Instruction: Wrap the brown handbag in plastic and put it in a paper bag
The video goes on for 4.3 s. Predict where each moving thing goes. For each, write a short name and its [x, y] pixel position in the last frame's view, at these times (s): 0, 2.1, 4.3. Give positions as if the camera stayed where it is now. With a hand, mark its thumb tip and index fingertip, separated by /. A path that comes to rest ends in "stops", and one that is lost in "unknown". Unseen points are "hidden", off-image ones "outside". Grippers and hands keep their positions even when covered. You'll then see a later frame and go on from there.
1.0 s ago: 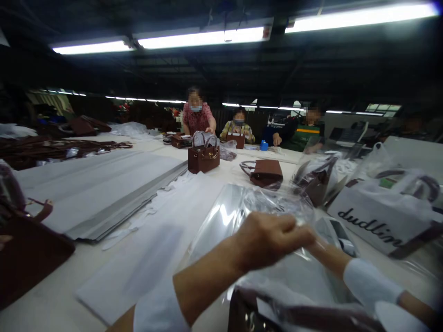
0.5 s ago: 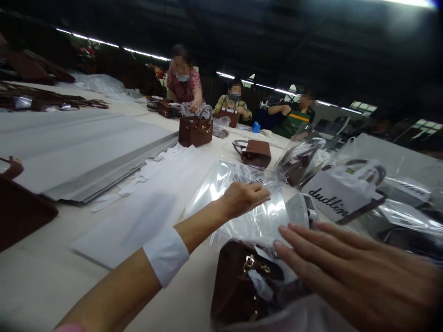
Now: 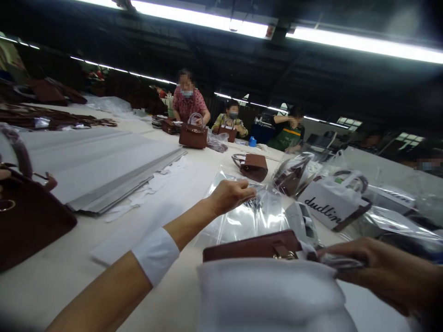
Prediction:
clear plastic bag with dudlin logo: [249, 210] [261, 215] [230, 218]

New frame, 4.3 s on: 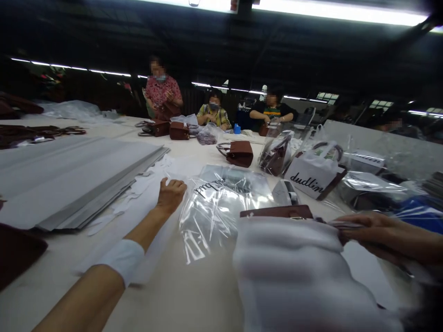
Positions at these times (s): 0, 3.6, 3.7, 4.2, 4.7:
clear plastic bag with dudlin logo: [218, 207] hidden [218, 201] [213, 199] [238, 194]

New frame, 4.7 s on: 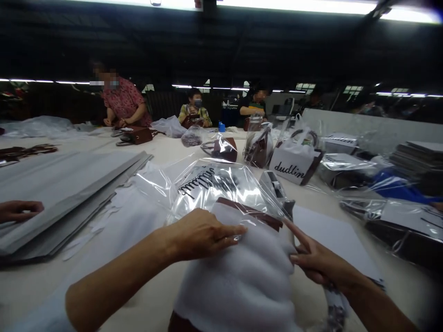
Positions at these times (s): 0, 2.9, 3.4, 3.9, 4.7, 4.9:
brown handbag with white protective wrap: [239, 272] hidden hidden [237, 242] [248, 229] [244, 236]
clear plastic bag with dudlin logo: [211, 192] [211, 206] [210, 203] [213, 198] [217, 196] [219, 196]
left hand: [235, 240]/[247, 229] [190, 255]/[188, 269] [182, 257]/[179, 275] [198, 237]/[201, 250] [205, 247]/[207, 261] [190, 230]/[184, 223]

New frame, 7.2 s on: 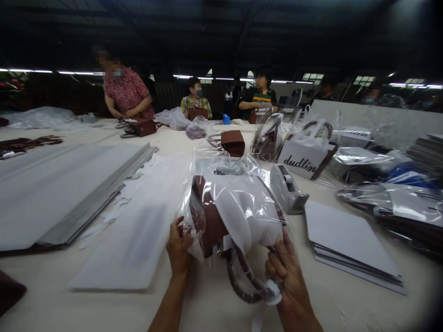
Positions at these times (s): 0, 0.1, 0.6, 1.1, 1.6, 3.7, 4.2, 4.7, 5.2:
brown handbag with white protective wrap: [234, 217] [238, 213] [246, 211] stops
clear plastic bag with dudlin logo: [230, 203] [234, 204] [231, 210] [231, 210] [231, 210] [241, 207] [241, 204] stops
white and gray cardboard sheet: [346, 235] [346, 235] [346, 235] [341, 227] [340, 217] [281, 292] [240, 195] stops
white and gray cardboard sheet: hidden hidden hidden hidden hidden [363, 247] [363, 247] [348, 233] [407, 311]
left hand: [190, 228]/[187, 222] [193, 237]/[195, 238] [208, 260]/[189, 237] [297, 300]/[307, 288] [326, 231]/[321, 221] [231, 219]/[237, 212] [237, 226]/[243, 219] [240, 229]/[247, 214] [248, 262]/[254, 261]
right hand: [281, 241]/[282, 231] [281, 237]/[284, 228] [298, 248]/[294, 235] [350, 255]/[335, 227] [358, 244]/[343, 236] outside/[291, 307] [252, 216]/[241, 204] [350, 260]/[333, 241] outside/[435, 319]

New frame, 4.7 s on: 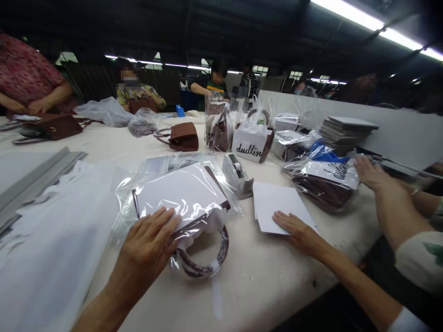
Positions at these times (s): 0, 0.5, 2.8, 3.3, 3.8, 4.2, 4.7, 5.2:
brown handbag with white protective wrap: [183, 214] [183, 214] [181, 198] [179, 209] [176, 211] [141, 202] outside hidden
clear plastic bag with dudlin logo: [180, 205] [180, 205] [181, 195] [180, 202] [172, 204] [161, 205] [181, 282] [170, 270]
white and gray cardboard sheet: [180, 194] [180, 194] [173, 166] [173, 178] [166, 188] hidden hidden hidden
white and gray cardboard sheet: [280, 207] [315, 258] [187, 238] [184, 236] [180, 232] [171, 226] outside hidden
left hand: [177, 237]/[181, 219] [193, 268]/[199, 264] [184, 232]/[175, 224] [156, 200]/[157, 181] [190, 257]/[181, 248] [146, 131]/[128, 135] [77, 175]/[104, 153] [84, 194]/[77, 213]
right hand: [284, 229]/[272, 217] [330, 272]/[331, 255] [214, 224]/[215, 219] [189, 229]/[190, 234] [187, 231]/[191, 233] [194, 149]/[200, 169] [248, 103]/[258, 160] unknown

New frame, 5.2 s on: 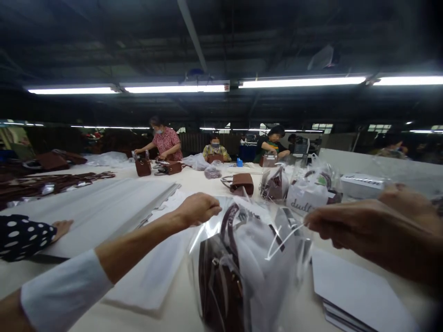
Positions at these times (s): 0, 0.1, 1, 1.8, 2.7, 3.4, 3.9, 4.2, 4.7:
brown handbag with white protective wrap: [239, 272] [249, 261] [244, 267] [261, 237] [278, 255] [278, 257] [287, 253] [277, 260] hidden
clear plastic bag with dudlin logo: [246, 263] [252, 257] [246, 264] [258, 232] [276, 253] [271, 252] [280, 248] [271, 254] hidden
white and gray cardboard sheet: hidden hidden hidden hidden hidden [279, 221] [289, 221] [280, 222] hidden
white and gray cardboard sheet: [278, 286] [274, 285] [262, 286] [263, 258] [279, 276] [274, 281] [284, 277] [274, 287] hidden
left hand: [220, 207]/[213, 214] [235, 191]/[228, 199] [238, 210]/[233, 220] [214, 277]/[212, 243] [245, 282]/[236, 253] [258, 273]/[236, 247] [260, 279]/[237, 251] [260, 283]/[237, 260] unknown
right hand: [308, 230]/[316, 238] [284, 220]/[293, 228] [261, 221]/[259, 223] [269, 189]/[272, 192] [285, 205]/[290, 209] [332, 208]/[320, 200] [315, 222]/[323, 226] [319, 232]/[317, 251] unknown

